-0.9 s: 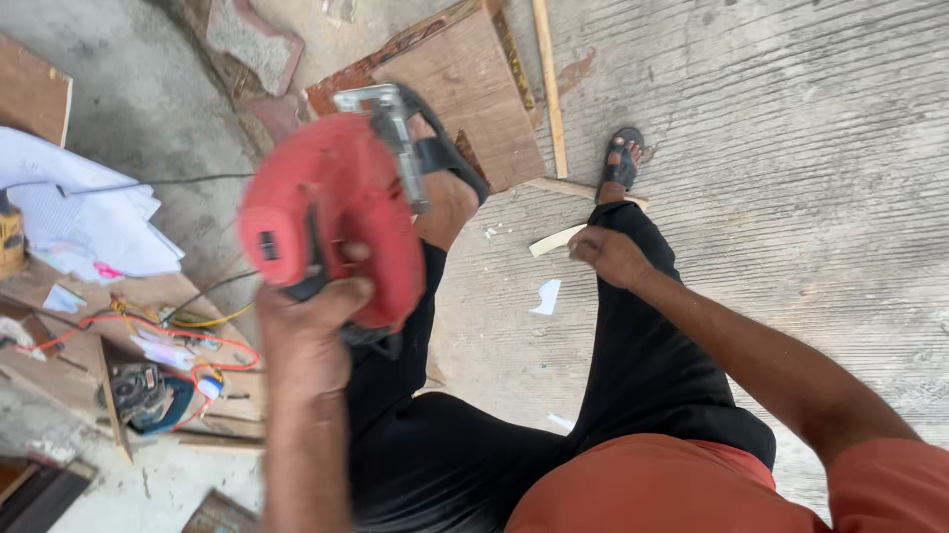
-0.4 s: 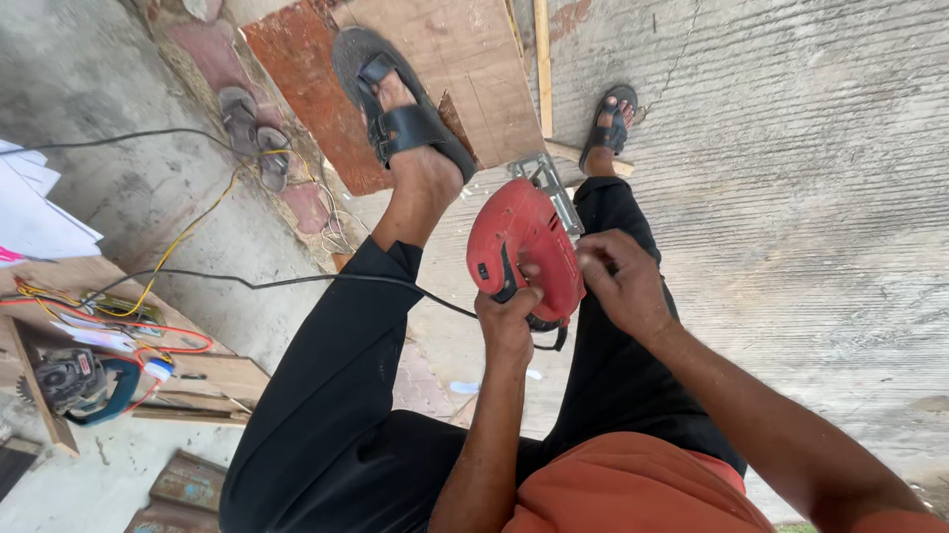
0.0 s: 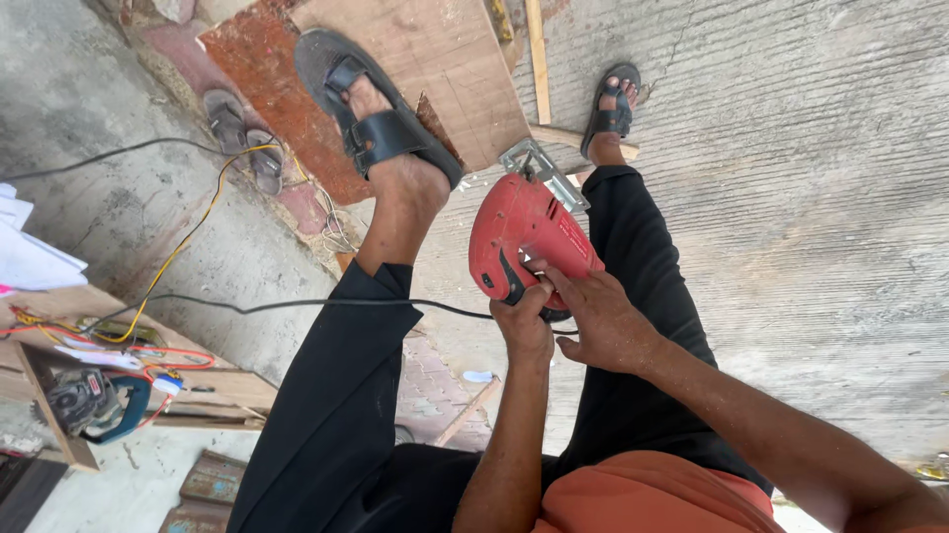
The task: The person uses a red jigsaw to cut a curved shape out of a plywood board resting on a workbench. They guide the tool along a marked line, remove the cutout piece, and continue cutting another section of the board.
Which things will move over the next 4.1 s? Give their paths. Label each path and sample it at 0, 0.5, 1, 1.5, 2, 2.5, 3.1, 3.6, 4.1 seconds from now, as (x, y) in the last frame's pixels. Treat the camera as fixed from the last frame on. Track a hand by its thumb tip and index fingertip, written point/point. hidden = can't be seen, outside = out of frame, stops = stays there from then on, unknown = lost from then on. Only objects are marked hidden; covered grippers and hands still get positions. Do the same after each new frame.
red jigsaw: (529, 241) (538, 235) (554, 236) (564, 230) (564, 229) (566, 229) (567, 226) stops
left hand: (542, 287)/(532, 262) (560, 286)/(538, 258) (575, 288)/(550, 260) (592, 281)/(563, 255) (594, 279)/(569, 261) (595, 281)/(570, 262) (598, 279)/(571, 258) stops
right hand: (563, 344)/(547, 265) (567, 315)/(558, 250) (585, 311)/(572, 253) (605, 311)/(584, 250) (607, 313)/(582, 250) (608, 317)/(582, 254) (608, 313)/(583, 252) (606, 311)/(582, 252) (505, 36)/(521, 27)

